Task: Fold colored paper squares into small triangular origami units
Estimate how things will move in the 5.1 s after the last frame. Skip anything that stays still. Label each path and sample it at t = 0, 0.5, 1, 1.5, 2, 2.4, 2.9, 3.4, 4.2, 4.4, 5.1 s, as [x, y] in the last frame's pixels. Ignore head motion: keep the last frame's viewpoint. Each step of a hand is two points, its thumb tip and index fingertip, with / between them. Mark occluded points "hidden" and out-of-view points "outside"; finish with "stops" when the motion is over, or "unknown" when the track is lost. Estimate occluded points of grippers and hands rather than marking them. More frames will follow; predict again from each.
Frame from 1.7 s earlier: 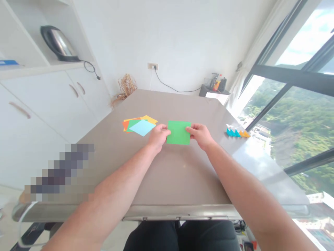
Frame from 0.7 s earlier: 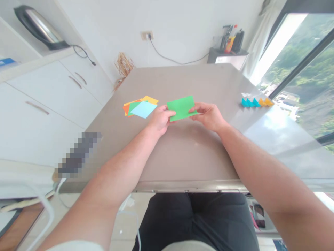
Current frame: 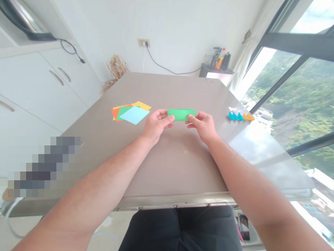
green paper square: [182, 115] [180, 118] [180, 118] [180, 118] [186, 133] [185, 134] [182, 125] [179, 127] [178, 137] [180, 136] [182, 132]
left hand: [174, 114]/[170, 112] [173, 117]/[168, 115] [173, 117]/[168, 115] [173, 117]/[168, 115] [179, 126]/[176, 125] [180, 126]/[178, 122] [178, 119]/[175, 123] [173, 117]/[170, 120] [177, 122]/[175, 126] [179, 121]/[176, 126] [182, 127]/[178, 131]
right hand: [187, 115]/[190, 120] [186, 119]/[188, 122] [185, 119]/[188, 123] [185, 119]/[188, 122] [182, 126]/[182, 126] [181, 128]/[185, 130] [182, 118]/[186, 123] [179, 120]/[183, 125] [178, 123]/[181, 127] [180, 122]/[183, 125] [184, 119]/[187, 122]

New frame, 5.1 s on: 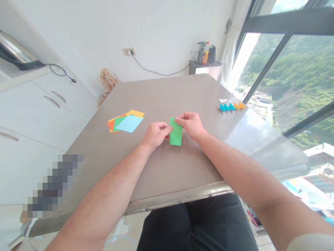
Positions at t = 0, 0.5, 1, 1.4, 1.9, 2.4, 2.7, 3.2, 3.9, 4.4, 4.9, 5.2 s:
green paper square: [176, 132] [178, 126] [178, 121] [181, 118] [167, 123] [171, 129] [170, 127] [168, 125] [170, 128] [173, 128] [171, 134] [171, 135]
left hand: [175, 127]/[172, 132] [175, 128]/[173, 132] [174, 126]/[171, 131] [162, 119]/[163, 123] [164, 123]/[163, 124] [169, 126]/[168, 129] [165, 124]/[164, 127] [162, 121]/[162, 125] [168, 125]/[168, 128] [163, 123]/[162, 125] [169, 128]/[170, 131] [170, 128]/[170, 131]
right hand: [175, 120]/[179, 122] [179, 115]/[182, 118] [182, 111]/[186, 115] [188, 108]/[190, 111] [176, 119]/[177, 116] [174, 126]/[173, 129] [177, 124]/[177, 125] [181, 118]/[181, 119] [175, 125]/[174, 127] [177, 124]/[180, 126] [174, 126]/[173, 128] [173, 127]/[170, 128]

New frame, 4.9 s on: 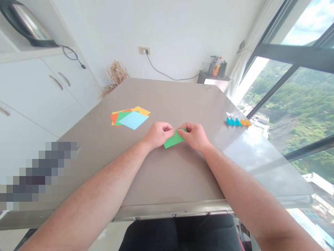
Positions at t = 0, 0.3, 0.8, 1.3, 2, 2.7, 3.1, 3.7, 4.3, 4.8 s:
green paper square: [175, 139] [174, 140] [173, 139] [171, 140] [171, 140] [171, 140] [171, 141] [169, 139] [162, 131] [173, 137]
left hand: [175, 132]/[174, 135] [175, 133]/[174, 135] [175, 132]/[173, 134] [178, 132]/[174, 135] [177, 133]/[173, 135] [176, 133]/[173, 135] [176, 134]/[174, 136] [175, 131]/[172, 133] [167, 124]/[164, 126] [175, 130]/[175, 132]
right hand: [179, 131]/[178, 133] [179, 132]/[175, 132] [178, 131]/[176, 133] [175, 136]/[176, 132] [176, 136]/[178, 134] [176, 136]/[178, 133] [176, 136]/[179, 136] [175, 136]/[181, 137] [185, 130]/[187, 132] [182, 132]/[181, 135]

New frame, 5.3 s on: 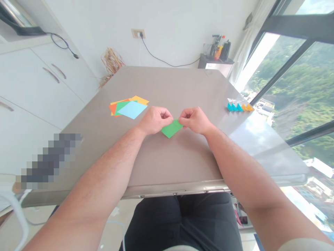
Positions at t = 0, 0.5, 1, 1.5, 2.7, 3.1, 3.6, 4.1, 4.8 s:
green paper square: [171, 128] [172, 128] [169, 111] [171, 114] [172, 112] [172, 113] [171, 112] stops
left hand: [171, 120]/[169, 121] [176, 122]/[174, 124] [166, 105]/[164, 108] [173, 114]/[170, 115] [180, 115]/[179, 114] [180, 115]/[179, 117] [180, 116]/[180, 117] [178, 114]/[177, 116] [174, 117]/[176, 118]
right hand: [181, 121]/[182, 123] [180, 122]/[181, 124] [175, 119]/[177, 119] [180, 121]/[173, 112] [177, 111]/[181, 110] [177, 113]/[180, 106] [177, 113]/[180, 106] [175, 111]/[181, 115] [175, 110]/[183, 115]

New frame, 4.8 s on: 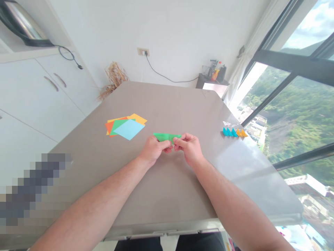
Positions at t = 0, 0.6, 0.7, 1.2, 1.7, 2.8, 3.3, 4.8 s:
green paper square: [168, 138] [165, 138] [163, 137] [166, 134] [170, 133] [168, 132] [167, 131] [171, 134]
left hand: [172, 144]/[174, 145] [172, 142]/[172, 142] [170, 140]/[171, 141] [171, 138]/[168, 140] [173, 136]/[167, 139] [171, 135]/[165, 139] [171, 134]/[165, 138] [173, 133]/[173, 135]
right hand: [173, 139]/[181, 143] [172, 140]/[175, 143] [170, 140]/[173, 143] [174, 138]/[177, 142] [176, 137]/[178, 140] [172, 140]/[175, 143] [172, 140]/[174, 144] [176, 134]/[173, 129]

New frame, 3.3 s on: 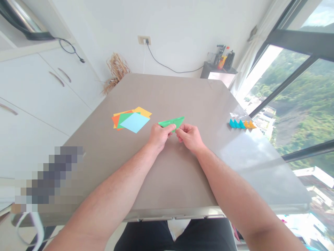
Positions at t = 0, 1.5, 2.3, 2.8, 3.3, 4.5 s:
green paper square: [172, 123] [176, 126] [179, 128] [179, 133] stops
left hand: [176, 126]/[171, 130] [178, 125]/[178, 127] [181, 126]/[180, 129] [178, 131]/[177, 126] [179, 133]/[180, 128] [180, 133]/[179, 131]
right hand: [177, 132]/[180, 135] [181, 126]/[178, 121] [181, 128]/[182, 128] [182, 130]/[183, 131] [182, 131]/[182, 131] [183, 133]/[182, 132]

